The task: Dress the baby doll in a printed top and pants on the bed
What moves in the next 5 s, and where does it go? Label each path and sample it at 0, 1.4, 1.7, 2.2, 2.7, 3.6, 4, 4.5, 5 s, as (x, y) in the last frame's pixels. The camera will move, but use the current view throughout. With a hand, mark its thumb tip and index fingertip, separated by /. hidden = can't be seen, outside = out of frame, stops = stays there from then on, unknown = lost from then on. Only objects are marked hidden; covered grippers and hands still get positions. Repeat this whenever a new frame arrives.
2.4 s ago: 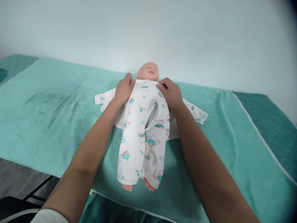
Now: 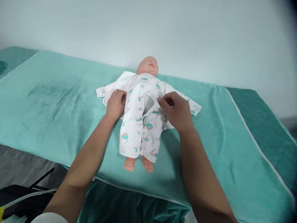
baby doll: (145, 102) (145, 102) (145, 102) (146, 102) (149, 104) (148, 107) stops
white printed baby pants: (143, 115) (144, 119) (144, 119) (144, 119) (148, 119) (149, 125) (146, 141) stops
left hand: (125, 98)/(128, 97) (116, 159)/(118, 163) (121, 123)/(125, 116) (129, 121)/(133, 111) (129, 119)/(132, 116) (122, 123)/(123, 125) (112, 106)/(107, 101) (110, 105)/(109, 105) (109, 105)/(110, 104)
right hand: (160, 99)/(164, 103) (163, 167)/(162, 170) (162, 133)/(159, 125) (163, 126)/(157, 126) (159, 131)/(154, 126) (158, 134)/(156, 133) (178, 118)/(184, 119) (170, 112)/(176, 110) (167, 95)/(166, 95)

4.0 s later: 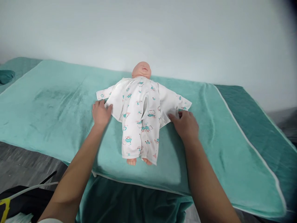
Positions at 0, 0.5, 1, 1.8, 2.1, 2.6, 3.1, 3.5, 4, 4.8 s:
white printed baby top: (142, 102) (140, 102) (139, 100) (137, 98) (139, 98) (142, 97) (142, 102) stops
left hand: (110, 106)/(107, 102) (109, 105)/(108, 105) (108, 105)/(109, 104) (127, 102)/(129, 102) (145, 109)/(146, 109) (146, 107)/(148, 110) (141, 78)/(141, 80) (144, 75)/(144, 77) (145, 76)/(145, 78) (148, 75)/(144, 79)
right hand: (171, 114)/(176, 115) (160, 106)/(164, 105) (158, 93)/(157, 93) (142, 87)/(137, 79) (142, 86)/(134, 84) (151, 79)/(148, 79) (148, 82)/(149, 84) (148, 76)/(148, 78) (148, 77)/(148, 79) (145, 83)/(144, 83)

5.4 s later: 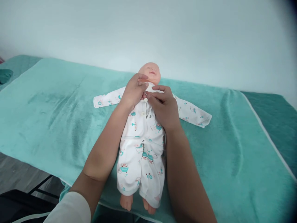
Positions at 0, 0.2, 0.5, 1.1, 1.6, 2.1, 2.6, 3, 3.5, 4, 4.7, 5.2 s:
left hand: (150, 83)/(148, 79) (150, 80)/(147, 79) (145, 87)/(148, 82) (146, 104)/(147, 103) (146, 99)/(148, 100) (146, 99)/(147, 99) (147, 103)/(148, 99) (146, 101)/(145, 98) (145, 101)/(141, 98) (144, 103)/(144, 103) (141, 118)/(141, 118) (147, 117)/(143, 116)
right hand: (148, 96)/(145, 96) (148, 100)/(144, 95) (148, 108)/(146, 97) (153, 106)/(153, 107) (152, 104)/(151, 101) (149, 106)/(149, 102) (146, 110)/(149, 102) (142, 111)/(146, 100) (150, 107)/(155, 99) (154, 105)/(156, 103) (148, 124)/(148, 127) (145, 124)/(153, 129)

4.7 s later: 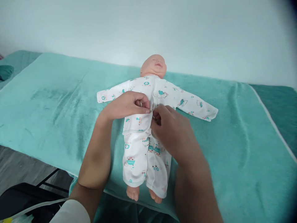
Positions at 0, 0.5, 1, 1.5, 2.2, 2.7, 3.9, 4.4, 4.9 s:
left hand: (148, 111)/(147, 111) (155, 110)/(151, 109) (160, 109)/(154, 109) (163, 109)/(156, 108) (161, 108)/(154, 106) (160, 111)/(153, 107) (153, 109)/(154, 106) (148, 92)/(160, 92) (151, 88)/(163, 78)
right hand: (155, 118)/(154, 120) (152, 117)/(160, 122) (162, 111)/(165, 116) (161, 107)/(160, 115) (155, 111)/(158, 108) (150, 117)/(157, 110) (161, 104)/(166, 105) (163, 99)/(158, 98) (156, 101)/(152, 101)

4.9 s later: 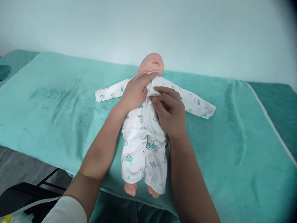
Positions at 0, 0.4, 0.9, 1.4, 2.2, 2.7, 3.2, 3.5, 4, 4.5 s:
left hand: (148, 85)/(161, 75) (144, 87)/(157, 77) (143, 87)/(156, 78) (145, 85)/(156, 78) (141, 85)/(153, 83) (143, 83)/(153, 79) (121, 91)/(118, 82) (101, 100)/(100, 90) (93, 101)/(93, 88) (93, 102)/(94, 91)
right hand: (154, 99)/(149, 99) (155, 88)/(153, 79) (153, 87)/(151, 81) (153, 86)/(151, 78) (162, 86)/(156, 83) (159, 87)/(155, 80) (171, 93)/(173, 85) (187, 106)/(192, 99) (193, 112)/(198, 108) (192, 112)/(198, 105)

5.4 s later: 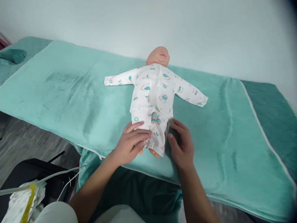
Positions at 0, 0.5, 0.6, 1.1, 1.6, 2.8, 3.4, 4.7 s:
left hand: (145, 143)/(155, 138) (138, 150)/(137, 140) (139, 148)/(138, 140) (130, 145)/(134, 144) (132, 147)/(135, 144) (130, 142)/(132, 144) (133, 145)/(130, 150) (134, 144)/(130, 138)
right hand: (168, 135)/(169, 126) (154, 156)/(159, 151) (154, 154)/(159, 153) (162, 160)/(169, 165) (153, 155)/(159, 152) (159, 149)/(159, 152) (157, 152)/(158, 153) (140, 144)/(141, 142)

